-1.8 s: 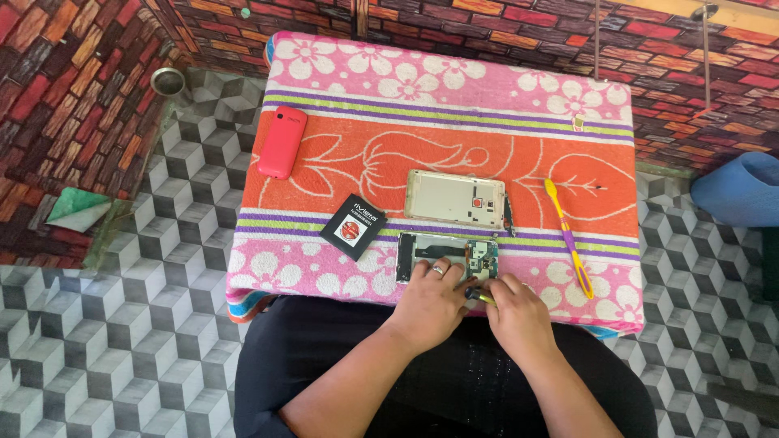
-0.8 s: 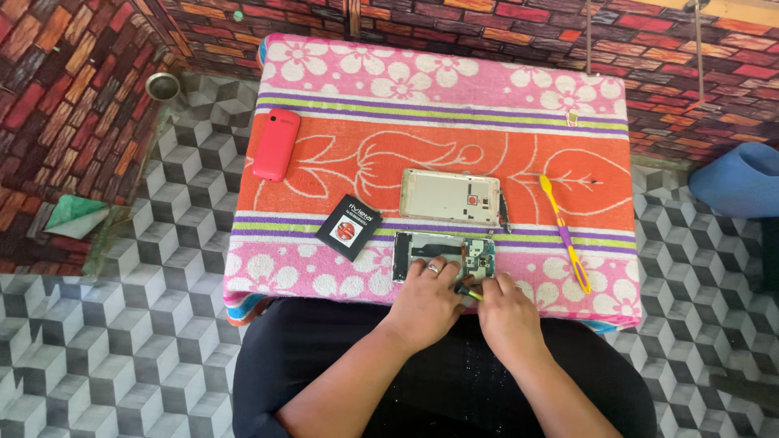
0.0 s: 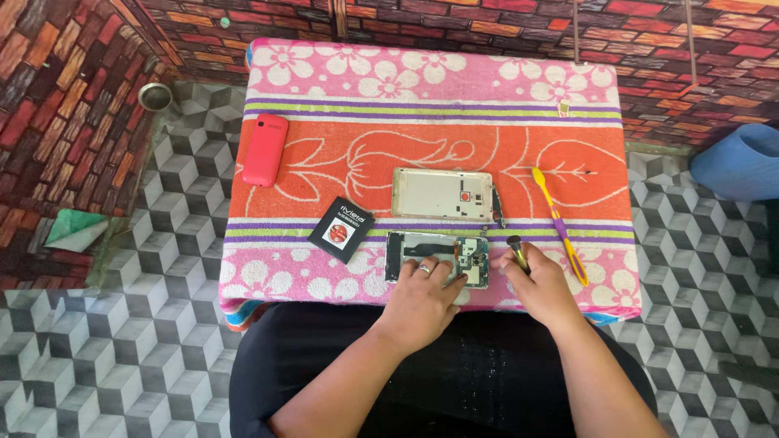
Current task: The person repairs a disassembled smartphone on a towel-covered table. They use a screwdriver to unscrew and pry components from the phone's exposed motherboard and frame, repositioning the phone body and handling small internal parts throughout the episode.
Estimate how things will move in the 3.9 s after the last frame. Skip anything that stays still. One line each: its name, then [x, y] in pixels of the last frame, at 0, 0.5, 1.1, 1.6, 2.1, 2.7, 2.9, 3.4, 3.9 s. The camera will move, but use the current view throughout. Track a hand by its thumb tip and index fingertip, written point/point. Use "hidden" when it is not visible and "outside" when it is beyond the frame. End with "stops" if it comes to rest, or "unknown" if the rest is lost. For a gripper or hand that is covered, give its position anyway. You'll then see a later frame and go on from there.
black and yellow-green screwdriver: [521, 257] [512, 253] [494, 272] [515, 262] [513, 272] [520, 271] [523, 268] [506, 271] [489, 269]
right hand: [504, 264]/[507, 262] [495, 252]/[504, 252] [488, 272]/[490, 258] [499, 260]/[506, 247] [494, 271]/[502, 264] [503, 270]/[509, 258] [508, 273]/[515, 264] [492, 273]/[500, 261] [488, 277]/[490, 265]

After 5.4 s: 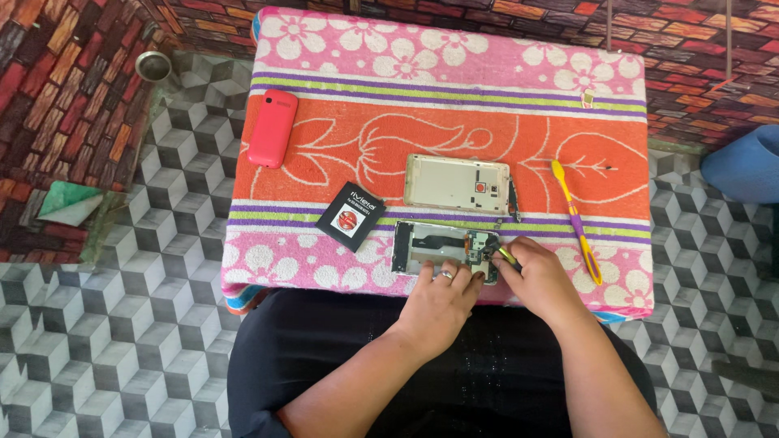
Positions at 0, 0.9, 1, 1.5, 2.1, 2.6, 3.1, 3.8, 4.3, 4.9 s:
black and yellow-green screwdriver: [506, 255] [501, 255] [510, 254] [499, 257] [512, 251] [511, 251] [519, 252] [509, 256] [490, 263] [513, 255]

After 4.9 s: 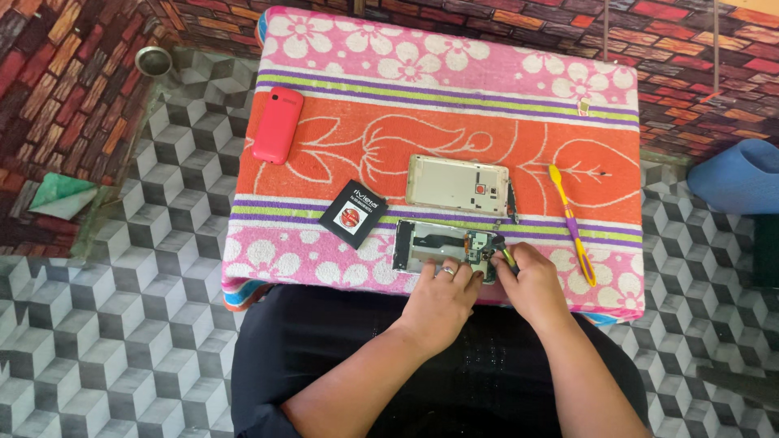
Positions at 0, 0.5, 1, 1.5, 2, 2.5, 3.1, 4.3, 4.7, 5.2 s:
black and yellow-green screwdriver: [509, 258] [506, 255] [520, 250] [514, 251] [506, 260] [495, 259] [506, 255] [520, 247] stops
right hand: [495, 259]/[506, 255] [493, 258]/[502, 253] [498, 261]/[500, 257] [503, 255]/[513, 254] [496, 260]/[507, 252] [495, 267]/[499, 252] [493, 258]/[503, 253] [511, 256]/[549, 238] stops

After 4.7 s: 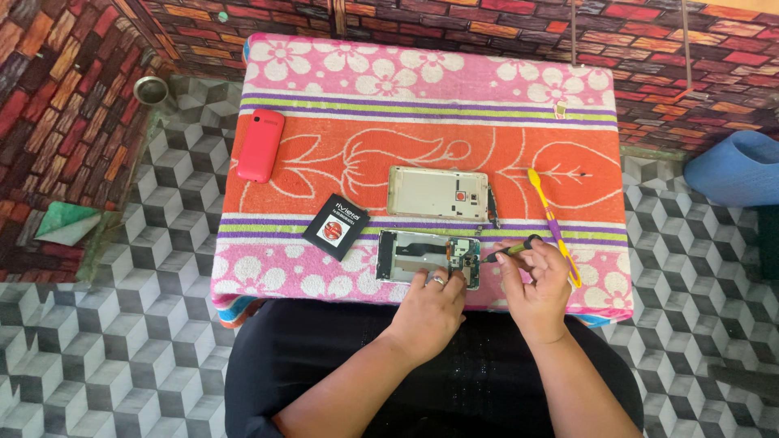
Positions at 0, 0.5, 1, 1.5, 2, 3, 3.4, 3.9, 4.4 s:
black and yellow-green screwdriver: [510, 251] [508, 252] [510, 253] [523, 248] [525, 247] [527, 247] [525, 247] [529, 246] [532, 248]
right hand: [502, 259]/[535, 241] [501, 261]/[532, 243] [502, 262]/[535, 246] [519, 254]/[562, 236] [524, 250]/[565, 232] [529, 246]/[566, 230] [527, 246]/[562, 231] [532, 245]/[570, 230] [527, 257]/[568, 228]

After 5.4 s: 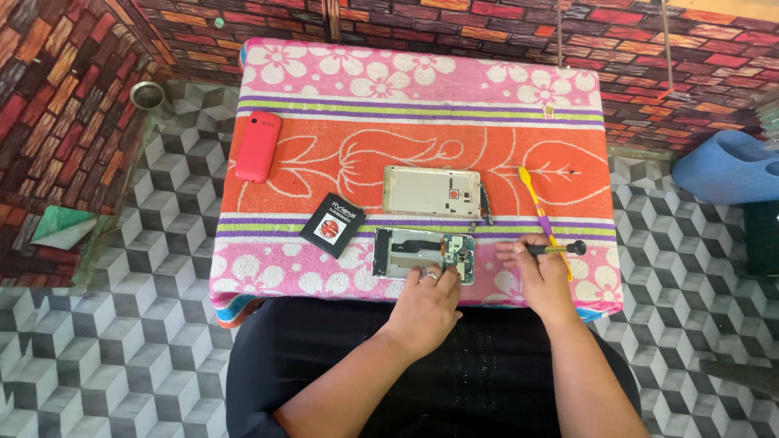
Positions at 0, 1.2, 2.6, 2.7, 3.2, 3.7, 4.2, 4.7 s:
black and yellow-green screwdriver: [545, 249] [491, 258] [490, 254] [489, 255] [483, 252] [496, 245] [489, 248] [542, 228]
right hand: [519, 244]/[513, 247] [495, 267]/[499, 253] [484, 265]/[486, 259] [482, 265]/[484, 261] [475, 260]/[486, 255] [480, 257]/[485, 253] [476, 260]/[482, 256] [536, 240]/[543, 225]

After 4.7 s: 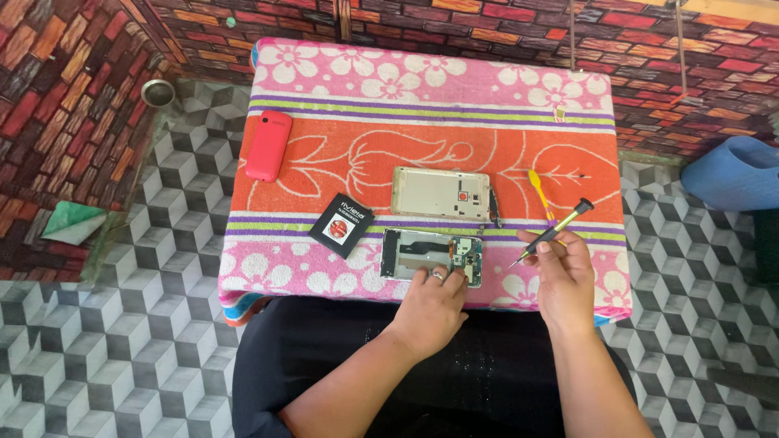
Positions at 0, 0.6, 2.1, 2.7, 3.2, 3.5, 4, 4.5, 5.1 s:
black and yellow-green screwdriver: [550, 232] [530, 248] [499, 255] stops
right hand: [544, 244]/[551, 229] [511, 262]/[568, 239] [490, 267]/[522, 248] [492, 265]/[515, 251] [489, 265]/[511, 257] [490, 264]/[511, 254] [495, 264]/[516, 252] stops

